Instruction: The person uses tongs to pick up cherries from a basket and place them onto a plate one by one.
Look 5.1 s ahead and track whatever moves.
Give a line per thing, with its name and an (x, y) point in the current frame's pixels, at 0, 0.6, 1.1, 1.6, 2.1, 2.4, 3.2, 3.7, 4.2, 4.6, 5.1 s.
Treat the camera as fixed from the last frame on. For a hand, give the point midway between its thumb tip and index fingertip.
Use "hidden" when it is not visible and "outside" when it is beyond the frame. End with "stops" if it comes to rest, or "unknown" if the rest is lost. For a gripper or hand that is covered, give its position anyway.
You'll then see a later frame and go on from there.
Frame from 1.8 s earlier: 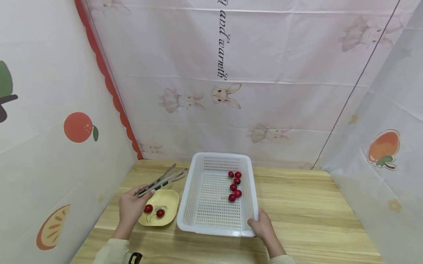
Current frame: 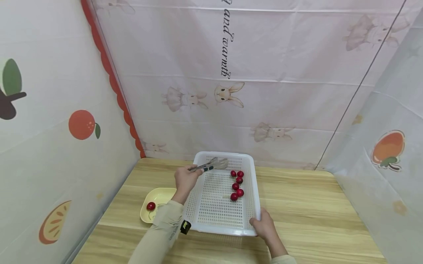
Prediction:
metal tongs: (208, 166) (216, 166) (222, 170) (225, 172) (228, 172) (226, 171) (223, 169) (219, 172) (210, 176) (205, 180) (194, 182)
red cherry: (233, 174) (233, 174) (233, 174) (233, 174) (233, 173) (230, 172) (229, 170) (228, 172) (222, 175) (218, 177) (210, 177)
left hand: (197, 168) (207, 168) (212, 169) (215, 173) (218, 173) (219, 174) (212, 171) (207, 175) (201, 178) (195, 182) (184, 186)

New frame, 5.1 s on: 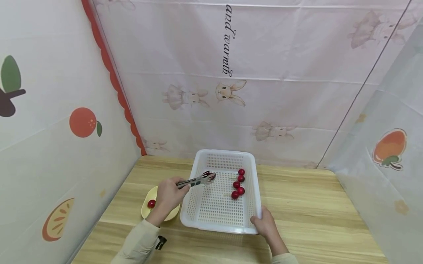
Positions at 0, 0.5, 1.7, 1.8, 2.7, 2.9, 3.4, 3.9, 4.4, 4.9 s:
metal tongs: (195, 181) (185, 184) (157, 188) (154, 190) (146, 200) (144, 199) (147, 192) (158, 185) (166, 181) (177, 178)
red cherry: (211, 177) (205, 175) (180, 178) (177, 180) (166, 198) (160, 206) stops
left hand: (185, 185) (174, 189) (143, 195) (140, 197) (132, 206) (130, 205) (133, 199) (144, 193) (152, 187) (164, 185)

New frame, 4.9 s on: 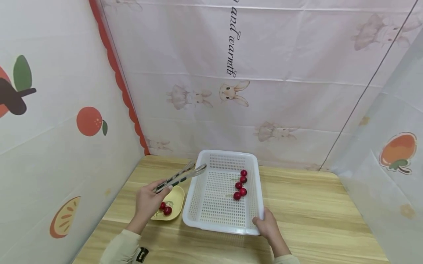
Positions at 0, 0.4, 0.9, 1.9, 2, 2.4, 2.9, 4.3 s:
metal tongs: (180, 177) (189, 176) (196, 175) (210, 174) (211, 174) (217, 173) (222, 175) (225, 179)
left hand: (166, 184) (176, 181) (183, 180) (198, 175) (199, 175) (205, 173) (211, 174) (213, 180)

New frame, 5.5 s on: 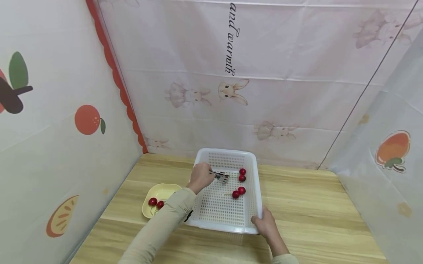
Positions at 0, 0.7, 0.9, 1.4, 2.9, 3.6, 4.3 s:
metal tongs: (218, 176) (216, 175) (213, 178) (207, 181) (180, 180) (164, 184) (152, 192)
red cherry: (225, 178) (224, 177) (223, 180) (221, 181) (201, 174) (187, 175) (174, 181)
left hand: (206, 174) (207, 174) (204, 178) (200, 183) (168, 184) (152, 189) (138, 199)

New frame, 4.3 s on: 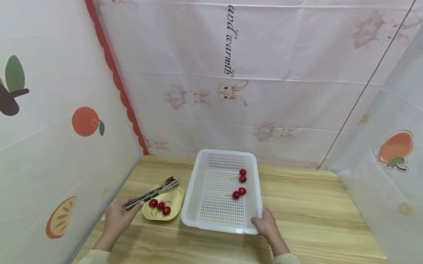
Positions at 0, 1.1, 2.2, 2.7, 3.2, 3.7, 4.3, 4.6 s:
metal tongs: (152, 194) (150, 198) (159, 183) (169, 179) (179, 176) (191, 178) (203, 182) (208, 182)
red cherry: (174, 182) (163, 199) stops
left hand: (138, 200) (136, 204) (145, 190) (155, 186) (165, 182) (177, 183) (190, 186) (194, 185)

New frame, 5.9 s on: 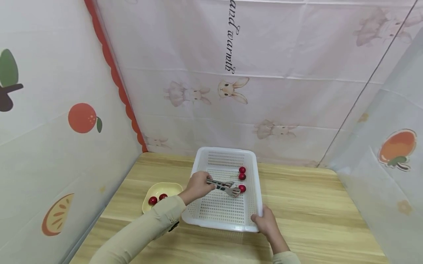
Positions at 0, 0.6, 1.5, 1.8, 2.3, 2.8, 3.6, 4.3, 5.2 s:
metal tongs: (222, 186) (223, 186) (216, 183) (211, 185) (200, 185) (189, 181) (174, 179) (160, 182) (153, 193)
red cherry: (236, 192) (235, 190) (230, 185) (226, 187) (217, 184) (209, 178) (196, 174) (182, 176) (173, 188)
left hand: (211, 183) (213, 184) (204, 182) (199, 184) (188, 186) (177, 184) (160, 182) (146, 186) (139, 196)

